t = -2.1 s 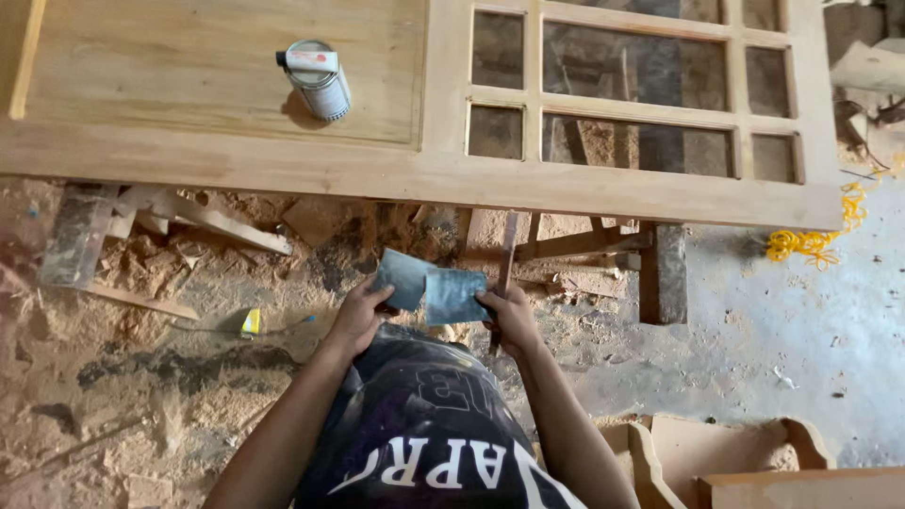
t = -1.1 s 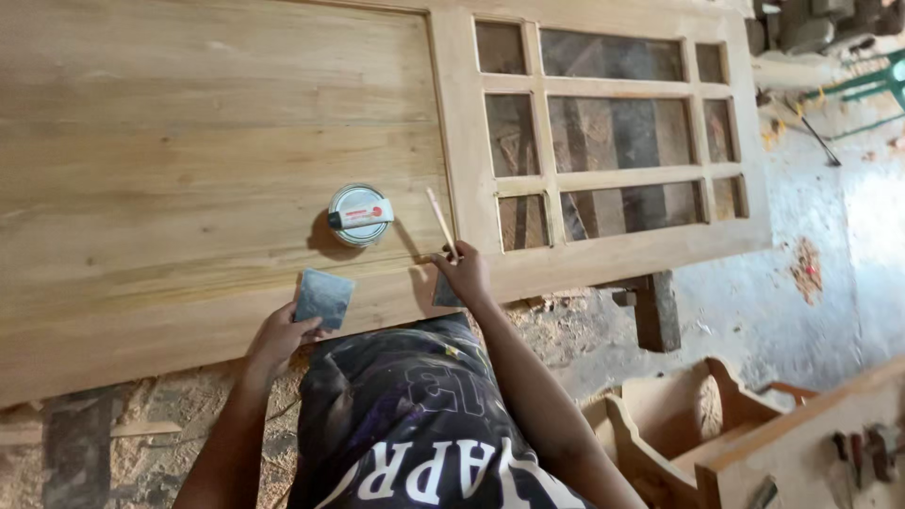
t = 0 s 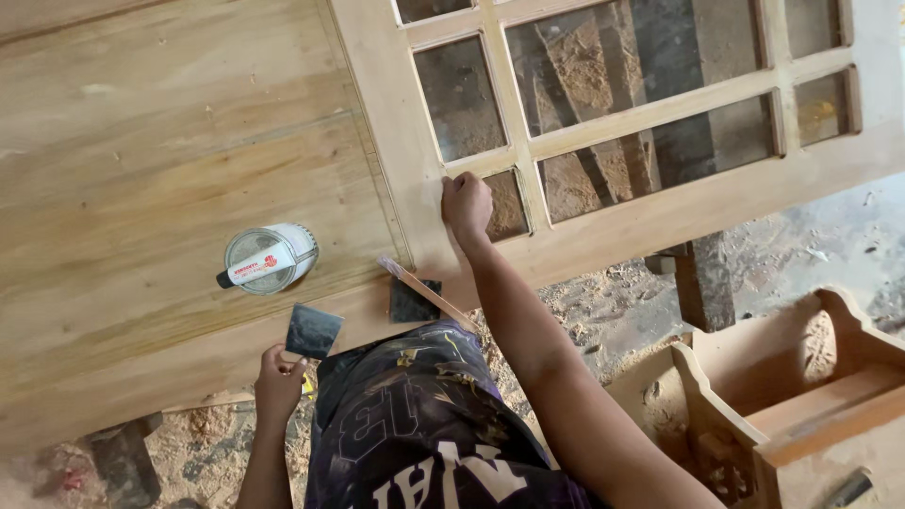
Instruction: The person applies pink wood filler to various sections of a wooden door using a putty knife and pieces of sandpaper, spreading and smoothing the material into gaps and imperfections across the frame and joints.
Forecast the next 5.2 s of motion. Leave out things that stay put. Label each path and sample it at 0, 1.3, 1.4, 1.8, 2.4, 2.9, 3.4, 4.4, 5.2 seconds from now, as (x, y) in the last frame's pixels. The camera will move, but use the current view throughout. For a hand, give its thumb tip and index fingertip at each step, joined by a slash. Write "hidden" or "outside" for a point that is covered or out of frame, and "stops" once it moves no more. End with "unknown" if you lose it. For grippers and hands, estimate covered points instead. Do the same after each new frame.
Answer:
wooden mixing stick: (427, 293) (427, 293) (427, 293) (427, 293) (427, 293) (427, 293) (427, 293) (398, 284) (417, 292)
left hand: (305, 361)/(281, 348) (296, 361)/(275, 350) (294, 361)/(274, 350) (289, 362)/(266, 353) (296, 354)/(277, 343) (298, 350)/(281, 340) (303, 356)/(284, 346) (307, 344)/(277, 327) (307, 344)/(293, 317)
right hand: (444, 181)/(455, 191) (449, 184)/(452, 190) (449, 186)/(453, 191) (465, 183)/(464, 189) (420, 243)/(455, 198) (463, 209)/(472, 194) (522, 167)/(531, 161) (415, 304)/(416, 286) (436, 306)/(440, 294)

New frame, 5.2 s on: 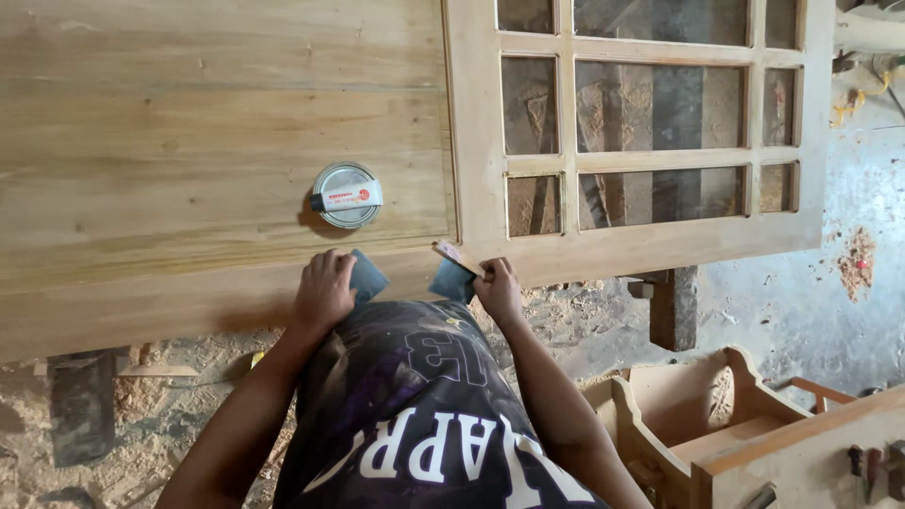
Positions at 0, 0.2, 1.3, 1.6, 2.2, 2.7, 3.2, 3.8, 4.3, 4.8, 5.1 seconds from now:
square metal scraper: (365, 277) (372, 275) (358, 275) (358, 275) (358, 275) (358, 275) (358, 275) (358, 275) (366, 274) (293, 262) (267, 181)
wooden mixing stick: (464, 263) (475, 264) (457, 228) (458, 236) (453, 240) (443, 236) (435, 238) (443, 226) (392, 210) (361, 198) (347, 188)
round metal can lid: (345, 194) (345, 194) (345, 194) (345, 194) (357, 194) (368, 195) (359, 184) (291, 206) stops
white hardener tube: (351, 197) (351, 197) (352, 199) (240, 188) (239, 197) stops
left hand: (357, 290)/(353, 259) (361, 289)/(361, 255) (340, 209)/(337, 188) (240, 198)/(227, 192) (376, 222)/(353, 168) (379, 216)/(355, 166) (360, 188)/(333, 166) (314, 237)/(305, 224) (359, 286)/(348, 258) (277, 275)/(288, 256) (261, 199)/(270, 188)
right hand: (481, 277)/(487, 267) (488, 279)/(495, 272) (450, 247)/(458, 251) (452, 251)/(459, 257) (444, 256)/(453, 261) (436, 253)/(446, 259) (429, 254)/(438, 257) (448, 247)/(444, 239) (432, 225)/(426, 211) (408, 202)/(410, 201) (391, 198)/(400, 199)

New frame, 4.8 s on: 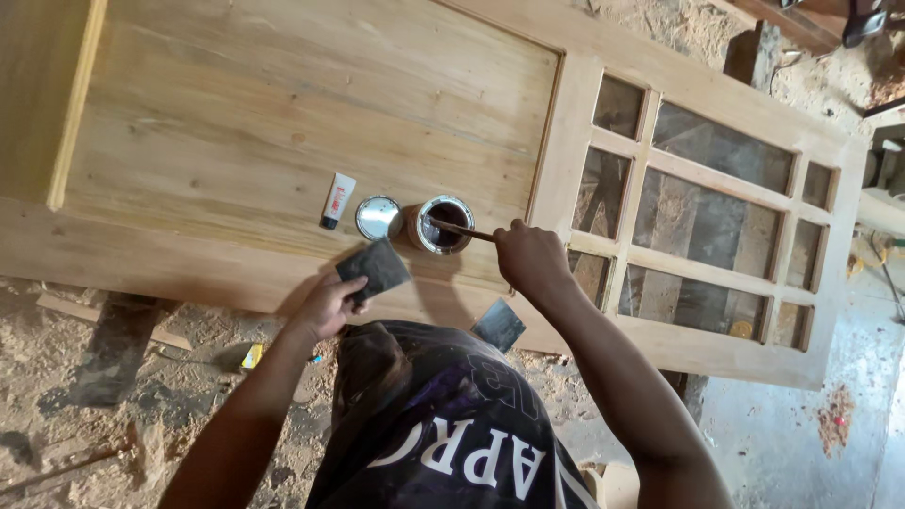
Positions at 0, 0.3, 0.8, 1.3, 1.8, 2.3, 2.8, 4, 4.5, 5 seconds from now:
square metal scraper: (373, 269) (372, 191) (503, 186) (517, 204) (464, 173) (390, 180) (350, 230) (358, 261) (356, 261) (363, 272)
wooden mixing stick: (471, 232) (461, 220) (502, 228) (503, 246) (497, 252) (506, 253) (517, 181) (489, 158) (486, 151) (496, 173)
tin can of filler: (441, 226) (441, 226) (466, 232) (472, 236) (464, 233) (441, 224) stops
left hand: (362, 277)/(370, 262) (364, 206)/(372, 198) (492, 195)/(489, 210) (505, 212)/(499, 224) (456, 187)/(469, 198) (381, 188)/(392, 189) (340, 241)/(354, 242) (345, 265)/(360, 276) (346, 265)/(362, 277) (351, 274)/(360, 283)
right hand: (510, 246)/(509, 246) (495, 239)/(501, 242) (514, 250)/(519, 243) (520, 259)/(514, 260) (536, 265)/(528, 263) (548, 270)/(537, 264) (553, 204)/(545, 197) (509, 181)/(506, 168) (509, 187)/(505, 168) (515, 205)/(514, 196)

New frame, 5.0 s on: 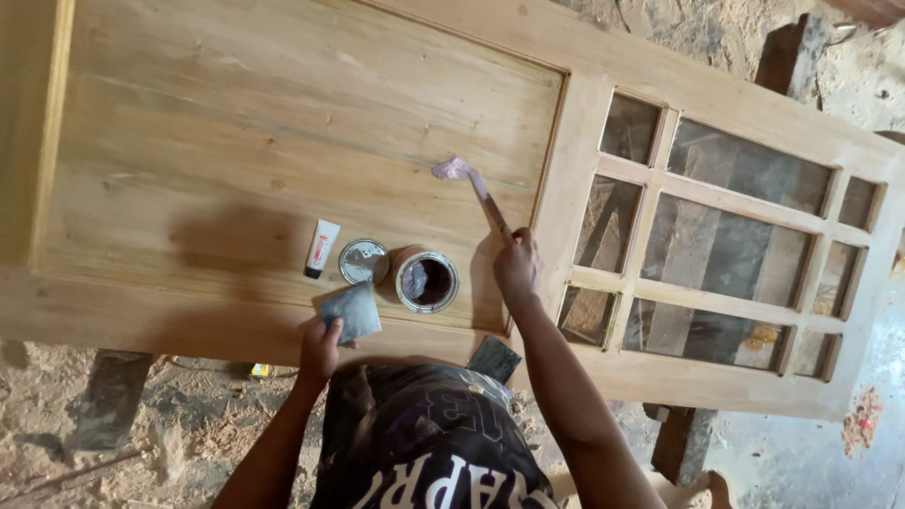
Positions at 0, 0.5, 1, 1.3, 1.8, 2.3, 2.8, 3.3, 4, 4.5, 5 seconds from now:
wooden mixing stick: (491, 208) (505, 283) (514, 299) (515, 309) (507, 303) (521, 299) (481, 278) (458, 279) (460, 284) (446, 284) (435, 279)
tin can of filler: (423, 279) (423, 279) (423, 279) (423, 279) (423, 279) (440, 266) (300, 189) (206, 201) stops
round metal can lid: (363, 262) (363, 262) (374, 252) (400, 254) (432, 270) (443, 264) (296, 187) (190, 200) stops
white hardener tube: (322, 245) (322, 245) (322, 245) (322, 245) (322, 245) (322, 245) (322, 245) (322, 245) (427, 333) (424, 334) (418, 321)
small black tube cap: (311, 271) (311, 271) (311, 271) (311, 271) (311, 271) (311, 271) (311, 271) (311, 271) (440, 336) hidden hidden
left hand: (337, 317)/(347, 323) (339, 331)/(312, 336) (369, 278)/(384, 229) (415, 286)/(394, 231) (433, 307)/(426, 255) (468, 285)/(458, 240) (318, 215)/(277, 162) (309, 258)/(337, 250) (433, 343)/(432, 320) (435, 341)/(439, 325) (420, 324)/(432, 316)
right hand: (509, 244)/(510, 232) (514, 316)/(517, 309) (516, 342)/(519, 335) (516, 351)/(518, 344) (510, 345)/(513, 338) (520, 339)/(521, 331) (489, 316)/(491, 309) (470, 318)/(464, 317) (436, 322)/(441, 330) (434, 327)/(440, 328) (430, 320)/(432, 327)

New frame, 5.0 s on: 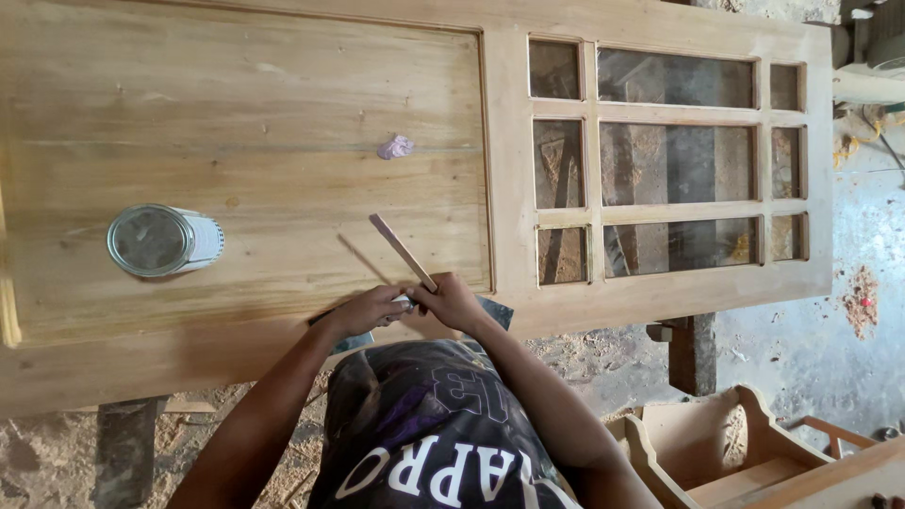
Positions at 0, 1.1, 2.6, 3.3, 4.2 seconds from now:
wooden mixing stick: (404, 254) (451, 219) (442, 210) (429, 173) (420, 168)
white hardener tube: (402, 301) (376, 162) (381, 151) (383, 149) (280, 176)
left hand: (405, 304)/(416, 295) (378, 158)/(372, 161) (379, 150)/(377, 156) (382, 147)/(379, 155) (285, 176)/(285, 168)
right hand: (411, 294)/(415, 302) (452, 254)/(464, 240) (445, 242)/(460, 232) (456, 200)/(452, 192) (448, 196)/(438, 178)

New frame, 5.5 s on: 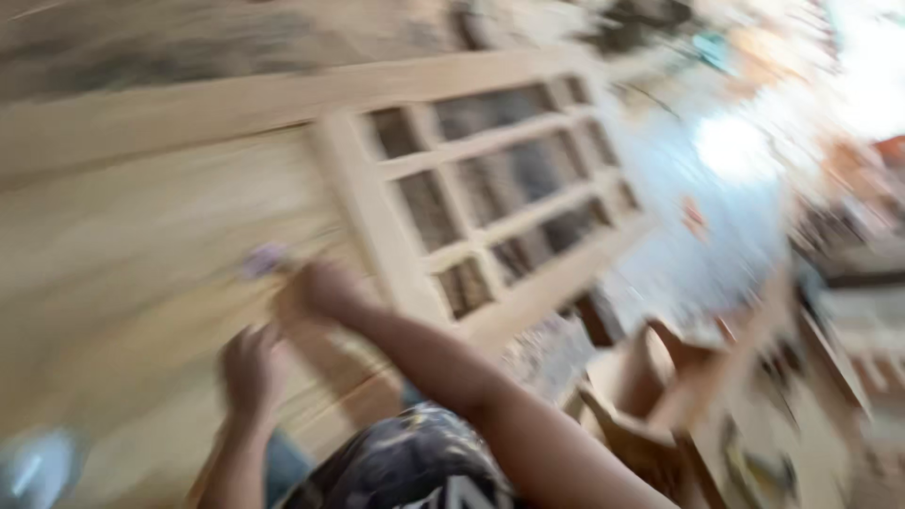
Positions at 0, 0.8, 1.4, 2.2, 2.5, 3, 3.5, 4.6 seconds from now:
square metal scraper: (284, 464) (284, 464) (284, 464) (264, 399) (275, 407) (275, 413) (319, 424) (332, 415)
small black tube cap: hidden (132, 421) outside stops
left hand: (270, 349)/(271, 342) (145, 415)/(118, 418) (207, 427)/(176, 412) (247, 410)/(239, 402) (263, 417)/(246, 409) (260, 428)/(243, 413) (293, 438)/(303, 414) (314, 432)/(321, 406)
right hand: (312, 289)/(284, 273) (313, 286)/(311, 280) (312, 286)/(312, 281) (318, 285)/(318, 280) (313, 287)/(313, 284) (318, 279)/(301, 275) (318, 279)/(319, 271) (316, 273)/(299, 268)

